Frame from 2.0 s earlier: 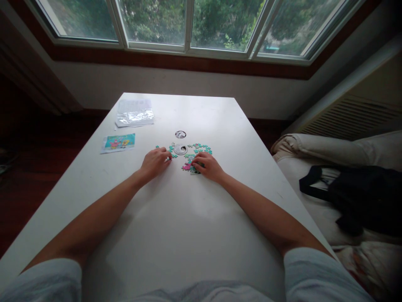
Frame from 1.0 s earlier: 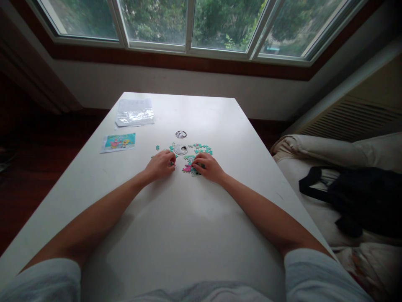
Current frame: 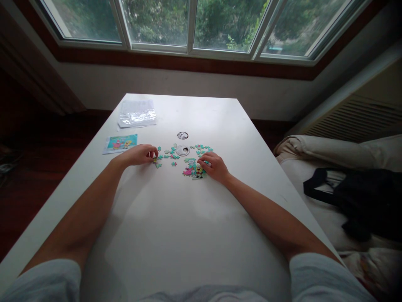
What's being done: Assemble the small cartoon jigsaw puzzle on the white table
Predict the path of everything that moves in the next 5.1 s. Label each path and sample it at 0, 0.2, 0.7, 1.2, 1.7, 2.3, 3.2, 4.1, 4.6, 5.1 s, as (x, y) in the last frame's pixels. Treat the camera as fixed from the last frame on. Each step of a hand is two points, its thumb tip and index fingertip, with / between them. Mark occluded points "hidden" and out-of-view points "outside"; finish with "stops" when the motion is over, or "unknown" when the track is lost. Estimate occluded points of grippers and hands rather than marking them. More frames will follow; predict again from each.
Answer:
pink and green puzzle piece: (155, 156) (155, 157) (161, 158) (172, 161) (180, 164) (185, 169) (188, 174) stops
left hand: (154, 160)/(157, 158) (156, 161)/(157, 160) (162, 161)/(162, 160) (172, 164)/(176, 166) (181, 167)/(182, 164) (188, 168)/(185, 164) (185, 176)/(189, 175) stops
right hand: (199, 161)/(198, 164) (199, 162)/(198, 165) (205, 156)/(204, 159) (203, 157)/(203, 161) (201, 160)/(200, 164) (194, 172)/(190, 171) (193, 178)/(192, 177) (192, 177)/(192, 179) (191, 179)/(190, 180) (190, 180)/(191, 181)

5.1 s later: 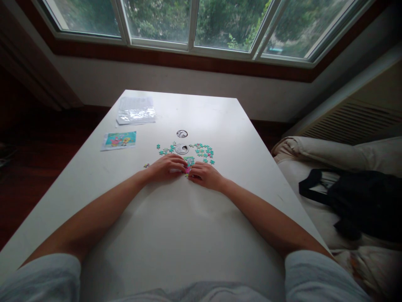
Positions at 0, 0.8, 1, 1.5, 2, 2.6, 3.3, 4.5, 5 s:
pink and teal puzzle piece: (209, 156) (209, 156) (209, 156) (210, 155) (211, 156) (211, 157) (196, 159) (193, 163) (190, 167)
left hand: (183, 174)/(188, 174) (186, 181)/(187, 183) (186, 181)/(188, 182) (186, 181)/(189, 182) (186, 173)/(191, 172) (182, 165)/(185, 166) (186, 161)/(188, 162) (185, 164)/(189, 162) (186, 166)/(188, 165)
right hand: (189, 178)/(189, 178) (215, 147)/(214, 151) (219, 148)/(217, 150) (211, 157)/(208, 156) (211, 158)/(210, 158) (212, 161)/(210, 160) (195, 163)/(196, 156) (196, 165)/(194, 166) (194, 167)/(193, 167)

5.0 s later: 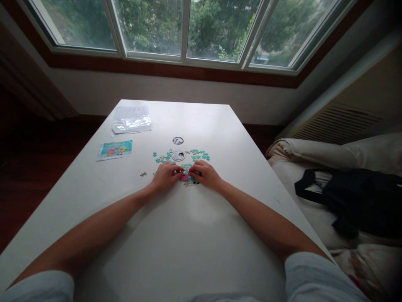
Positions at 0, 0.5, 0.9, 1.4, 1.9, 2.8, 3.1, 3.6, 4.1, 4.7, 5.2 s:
dark pink patterned puzzle piece: (143, 174) (143, 174) (143, 174) (143, 174) (143, 174) (143, 174) (143, 174) (143, 174) (149, 168) (157, 167) (160, 164)
left hand: (182, 173)/(184, 172) (181, 174)/(184, 175) (183, 178)/(187, 175) (180, 178)/(187, 174) (177, 174)/(186, 173) (177, 178)/(186, 175) (176, 177)/(186, 175) (147, 166)/(146, 167) (147, 172)/(148, 172) (157, 167)/(159, 169) (161, 164)/(164, 166)
right hand: (190, 174)/(189, 174) (189, 176)/(187, 174) (190, 175)/(189, 173) (191, 172)/(189, 169) (190, 169)/(189, 168) stops

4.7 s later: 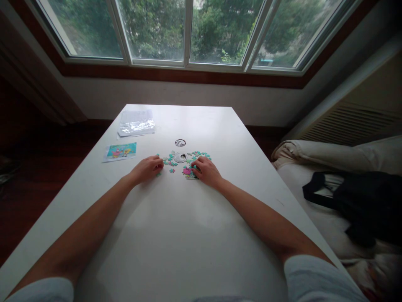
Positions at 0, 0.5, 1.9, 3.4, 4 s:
dark pink patterned puzzle piece: (160, 168) (163, 166) (165, 165) (171, 164) (170, 153)
left hand: (160, 168)/(161, 170) (164, 166)/(167, 167) (166, 166)/(167, 167) (171, 164)/(175, 163) (170, 151)/(173, 150)
right hand: (193, 169)/(191, 166) (193, 169)/(192, 167) (193, 169)/(191, 167) (200, 161)/(199, 158) (201, 160)/(201, 153)

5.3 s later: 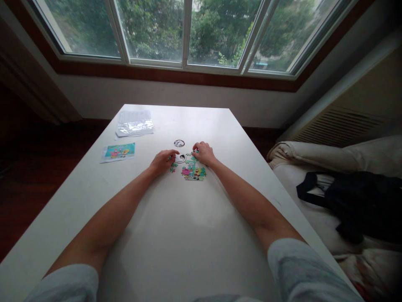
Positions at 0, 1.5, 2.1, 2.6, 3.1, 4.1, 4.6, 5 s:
dark pink patterned puzzle piece: (173, 157) (181, 168) hidden hidden hidden hidden hidden hidden
teal puzzle piece: (195, 151) (190, 164) (192, 161) (195, 159) (194, 158) (190, 161) stops
left hand: (174, 158)/(180, 155) (179, 170)/(186, 172) (179, 167)/(184, 169) (181, 168)/(185, 170) (182, 170)/(185, 171) stops
right hand: (193, 154)/(194, 151) (191, 166)/(188, 167) (194, 162)/(189, 159) (196, 160)/(196, 160) (195, 160)/(193, 157) (192, 163)/(189, 161) stops

